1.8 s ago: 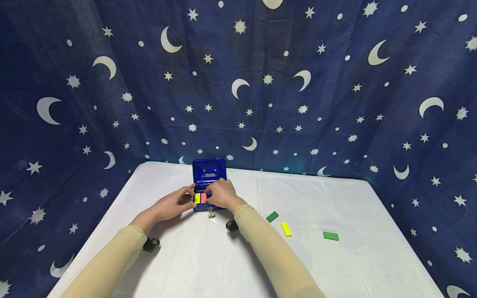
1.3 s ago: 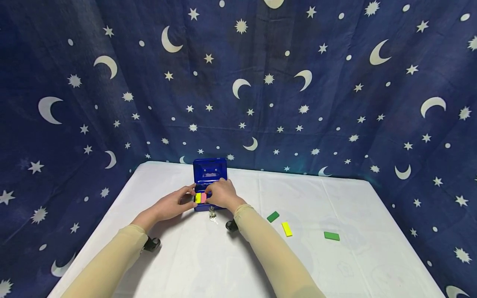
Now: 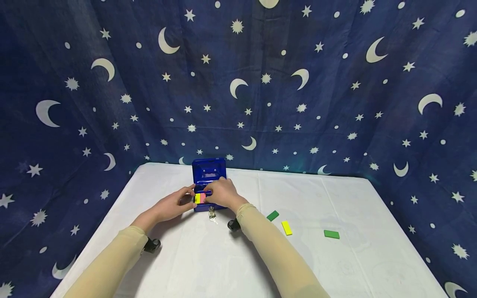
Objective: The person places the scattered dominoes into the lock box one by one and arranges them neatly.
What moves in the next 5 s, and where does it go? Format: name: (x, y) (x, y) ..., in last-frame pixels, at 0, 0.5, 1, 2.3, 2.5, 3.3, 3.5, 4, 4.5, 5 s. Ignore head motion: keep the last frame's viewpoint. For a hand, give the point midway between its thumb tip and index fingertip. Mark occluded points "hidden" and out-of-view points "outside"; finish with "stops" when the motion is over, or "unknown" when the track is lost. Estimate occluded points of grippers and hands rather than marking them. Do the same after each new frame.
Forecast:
right hand: (205, 197) (215, 193) (240, 195) (281, 200) (287, 201) (288, 221) (288, 224) (290, 228) stops

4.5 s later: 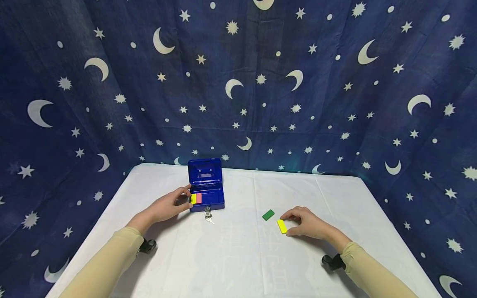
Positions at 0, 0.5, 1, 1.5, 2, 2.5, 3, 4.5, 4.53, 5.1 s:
yellow domino: (282, 226) (282, 226) (282, 226) (282, 226) (282, 226) (282, 227) (282, 226) (279, 206) (278, 206) (265, 195)
right hand: (285, 228) (286, 229) (285, 228) (285, 228) (285, 228) (285, 229) (285, 228) (283, 208) (283, 208) (269, 198)

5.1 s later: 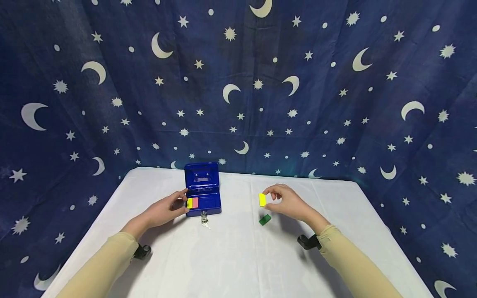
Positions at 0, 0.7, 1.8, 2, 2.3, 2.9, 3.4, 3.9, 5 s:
yellow domino: (262, 199) (243, 192) (217, 190) (213, 190) (209, 192) (203, 196) (201, 200) stops
right hand: (266, 202) (246, 195) (220, 191) (216, 191) (211, 193) (205, 197) (204, 200) stops

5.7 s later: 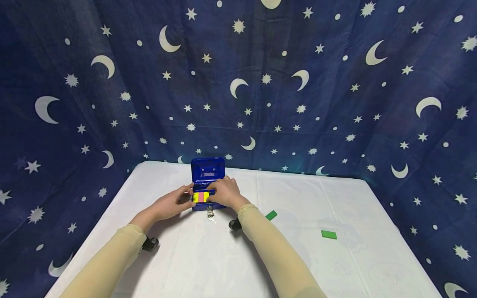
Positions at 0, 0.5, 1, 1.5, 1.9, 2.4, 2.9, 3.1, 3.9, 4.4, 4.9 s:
right hand: (208, 196) (216, 189) (242, 189) (267, 190) (273, 200) (274, 214) (274, 218) (274, 218) (274, 214) stops

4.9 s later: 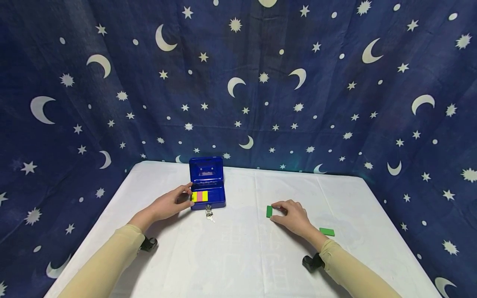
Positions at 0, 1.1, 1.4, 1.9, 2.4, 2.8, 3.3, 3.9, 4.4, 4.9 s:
dark green domino: (269, 211) (269, 211) (269, 211) (269, 211) (264, 204) (252, 195) (239, 190) (228, 186) (219, 187) (215, 188)
right hand: (273, 213) (273, 213) (273, 213) (272, 214) (267, 207) (255, 196) (242, 191) (231, 187) (222, 189) (217, 190)

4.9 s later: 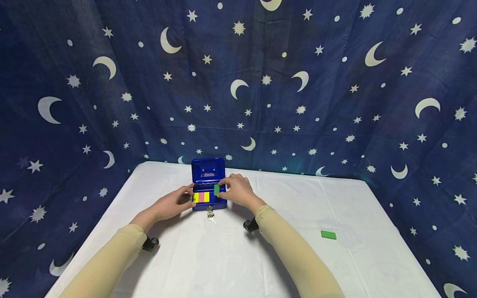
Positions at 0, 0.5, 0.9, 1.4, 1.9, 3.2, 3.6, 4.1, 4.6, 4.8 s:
right hand: (219, 192) (218, 193) (218, 193) (217, 194) (215, 197) (215, 198) (215, 198) (216, 193) (231, 193) (243, 194)

